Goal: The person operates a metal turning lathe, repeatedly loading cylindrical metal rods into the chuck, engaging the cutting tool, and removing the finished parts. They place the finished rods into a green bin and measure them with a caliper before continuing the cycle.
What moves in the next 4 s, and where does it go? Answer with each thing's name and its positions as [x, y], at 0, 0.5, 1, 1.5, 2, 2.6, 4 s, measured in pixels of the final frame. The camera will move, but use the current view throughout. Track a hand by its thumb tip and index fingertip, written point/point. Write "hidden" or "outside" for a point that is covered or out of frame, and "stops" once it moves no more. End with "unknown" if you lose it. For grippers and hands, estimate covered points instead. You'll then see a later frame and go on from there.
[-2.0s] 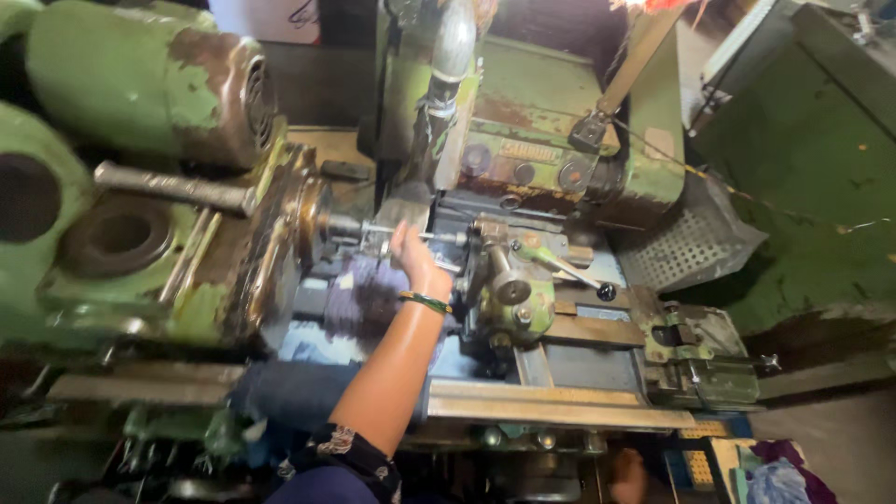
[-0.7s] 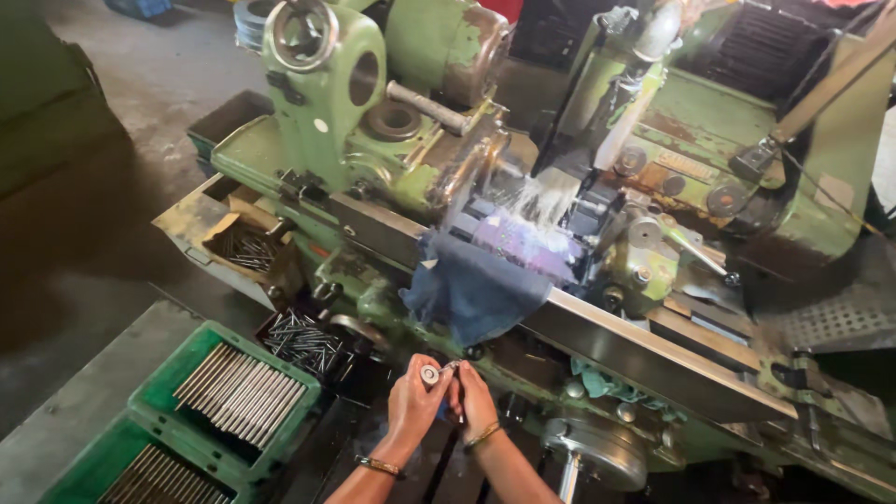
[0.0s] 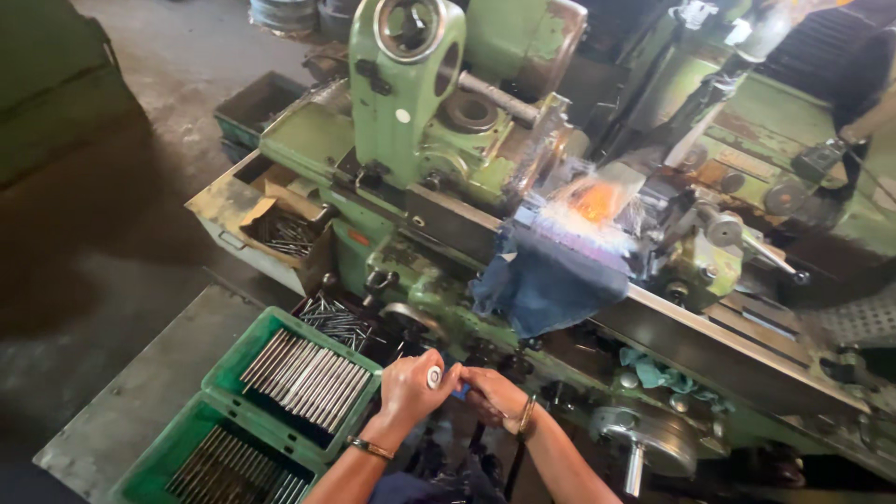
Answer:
steel rod: hidden hidden hidden [407, 383] [291, 346] [305, 344] hidden
round metal drive collar: [434, 375] [388, 383] [387, 358] [454, 329] [466, 364] [455, 383] [496, 373]
small hex key: hidden hidden hidden [470, 339] [482, 370] [469, 386] [519, 387]
left hand: [460, 367]/[436, 375] [414, 362]/[396, 375] [410, 341]/[401, 356] [392, 392]/[387, 387] [283, 340]/[285, 320] [271, 451]/[262, 425] [479, 345]/[513, 361]
right hand: [465, 369]/[464, 391] [430, 365]/[425, 380] [418, 355]/[416, 356] [476, 340]/[472, 341] [491, 368]/[485, 371] [478, 379]/[474, 385] [523, 389]/[520, 385]

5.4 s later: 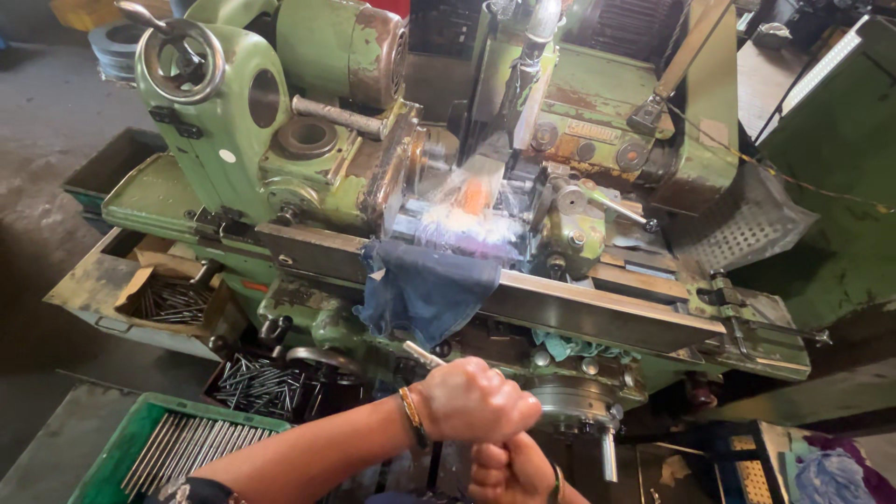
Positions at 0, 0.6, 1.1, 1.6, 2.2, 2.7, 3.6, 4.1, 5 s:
steel rod: [424, 356] [425, 364] [384, 428] [404, 431] [411, 424] [391, 368] [488, 194] [479, 199] [485, 192]
round metal drive collar: hidden [425, 362] [344, 424] [367, 414] [372, 412] [348, 353] [462, 186] [453, 195] [454, 186]
left hand: [515, 410]/[501, 410] [444, 369]/[429, 349] [367, 416]/[365, 413] [397, 417]/[388, 409] [404, 414]/[394, 403] [379, 364]/[374, 349] [480, 183]/[485, 187] [480, 189]/[481, 196] [475, 183]/[478, 191]
right hand: [492, 421]/[503, 451] [529, 408]/[496, 414] [517, 435]/[504, 437] [502, 436]/[498, 432] [516, 436]/[513, 433] [623, 347]/[617, 340] [626, 232]/[633, 229] stops

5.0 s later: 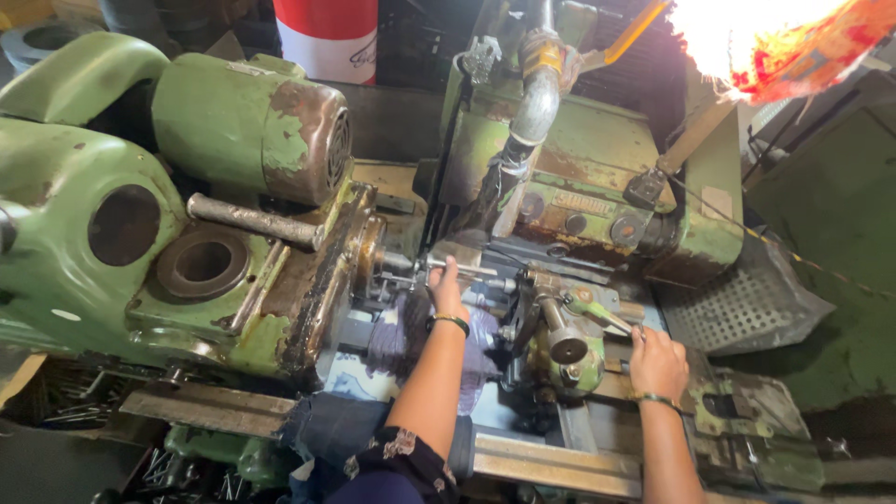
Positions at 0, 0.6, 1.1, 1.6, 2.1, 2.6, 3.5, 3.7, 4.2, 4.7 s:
steel rod: [473, 281] [459, 296] [452, 302] [454, 300] [517, 297] [513, 488] hidden hidden hidden outside
round metal drive collar: hidden hidden hidden hidden [472, 270] [441, 385] outside outside outside outside
tailstock lever with black knob: [610, 318] [603, 312] [604, 318] [612, 311] [638, 331] stops
left hand: [450, 256]/[454, 263] [441, 255]/[441, 262] [440, 263]/[442, 264] [437, 265]/[440, 265] [505, 267]/[503, 257] [526, 483]/[527, 473] outside outside outside outside
right hand: [634, 332]/[640, 331] [632, 337]/[640, 349] [630, 340]/[637, 352] [640, 329]/[641, 322] outside [626, 493]/[634, 498] outside outside outside outside

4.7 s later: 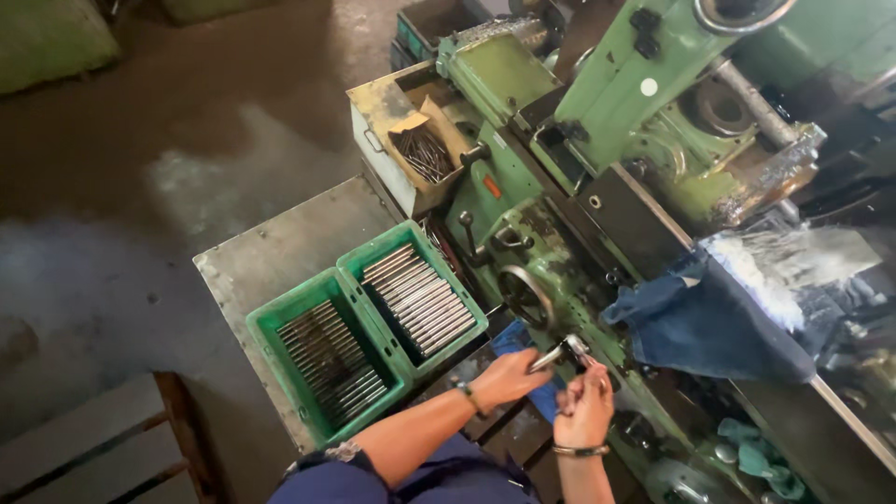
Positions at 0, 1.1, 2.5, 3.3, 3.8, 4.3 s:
steel rod: [547, 358] [402, 256] hidden hidden hidden hidden
steel rod: hidden hidden [455, 372] [622, 410] [710, 448] [699, 392]
round metal drive collar: [575, 346] [596, 381] [526, 380] [625, 408] [710, 448] hidden
small hex key: [589, 365] [609, 397] [548, 397] [647, 434] [697, 459] hidden
left hand: [553, 375]/[542, 363] [334, 337]/[330, 324] [459, 321]/[473, 324] [617, 375]/[631, 413] [724, 432]/[708, 442] outside/[736, 500]
right hand: [602, 368]/[588, 361] [623, 403]/[609, 398] [556, 403]/[545, 396] [653, 440]/[638, 428] [724, 476]/[691, 464] [687, 480]/outside

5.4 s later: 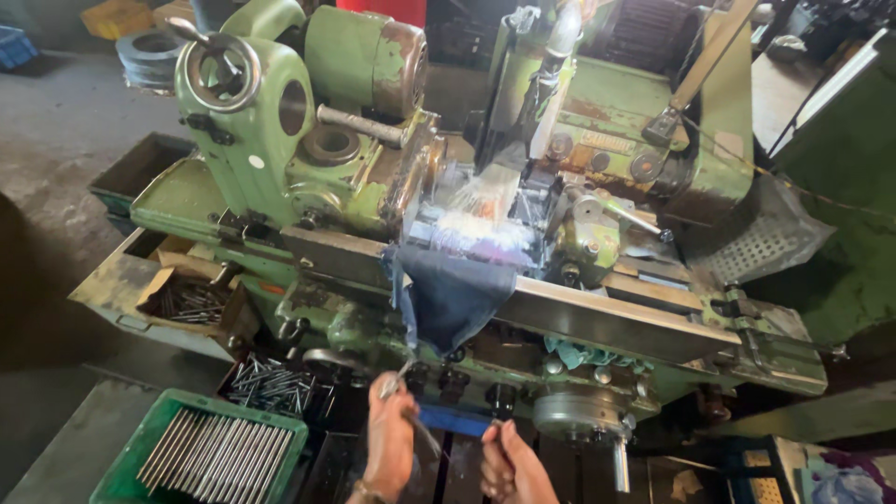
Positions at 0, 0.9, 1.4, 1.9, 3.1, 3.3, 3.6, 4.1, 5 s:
steel rod: hidden hidden hidden [510, 185] [510, 185] [514, 186] [512, 186] [511, 187] [495, 197]
steel rod: [417, 424] [408, 432] [433, 419] [401, 382] [495, 209] [497, 207] [497, 206] [497, 208] [489, 208]
round metal drive collar: [392, 385] [370, 416] [394, 406] [359, 371] [474, 204] [476, 202] [474, 202] [472, 204] [466, 202]
small hex key: [497, 424] [529, 436] [559, 431] hidden hidden hidden hidden hidden hidden
tailstock lever with black knob: [636, 218] [636, 218] [636, 218] [636, 218] [618, 232] stops
left hand: [399, 386]/[400, 387] [398, 420]/[393, 411] [422, 409]/[414, 399] [390, 379]/[378, 361] [491, 204]/[496, 208] [493, 203]/[497, 207] [492, 202]/[494, 206] [489, 203]/[489, 208] [482, 198]/[482, 203]
right hand: [512, 426]/[491, 444] [525, 444]/[524, 432] [554, 435]/[551, 420] [595, 400]/[597, 389] [641, 245]/[645, 245] [641, 244]/[646, 244] [641, 246]/[645, 245] [641, 246]/[646, 245] [637, 250]/[642, 257]

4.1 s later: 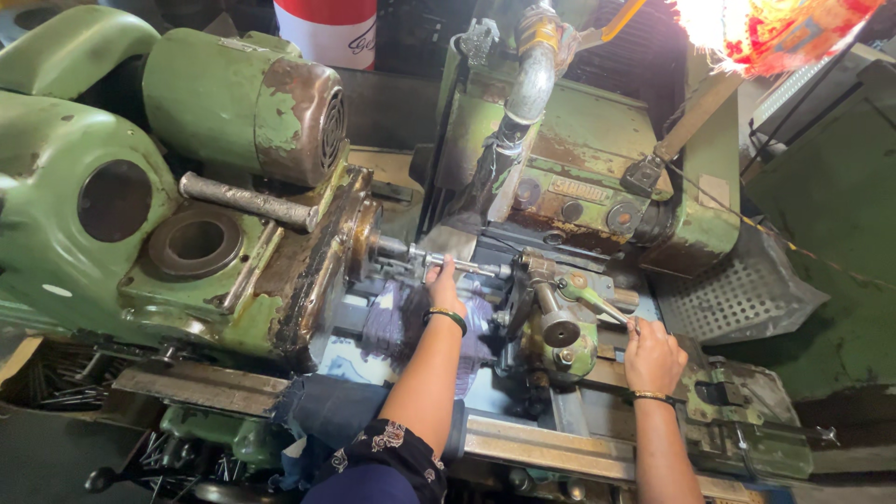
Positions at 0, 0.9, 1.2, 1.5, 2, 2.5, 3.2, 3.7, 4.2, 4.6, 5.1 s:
steel rod: [470, 270] [449, 284] [447, 287] [445, 288] [449, 283] [450, 286] [531, 297] outside outside outside outside
round metal drive collar: [413, 255] hidden hidden hidden hidden hidden [471, 276] [517, 428] outside outside outside
tailstock lever with black knob: [603, 305] [598, 313] [599, 311] [599, 312] [604, 309] [602, 312] [635, 318] stops
left hand: [448, 256]/[448, 259] [439, 249]/[439, 253] [434, 249]/[436, 256] [432, 252]/[432, 258] [434, 253]/[437, 252] [432, 254]/[433, 253] [500, 257]/[490, 246] [569, 472]/[571, 449] outside/[520, 499] outside outside
right hand: [631, 326]/[635, 323] [626, 335]/[632, 341] [627, 334]/[634, 343] [629, 333]/[633, 341] [626, 335]/[632, 341] [627, 333]/[635, 345] outside [611, 488]/[626, 484] [553, 482]/[542, 477] [491, 496]/outside outside

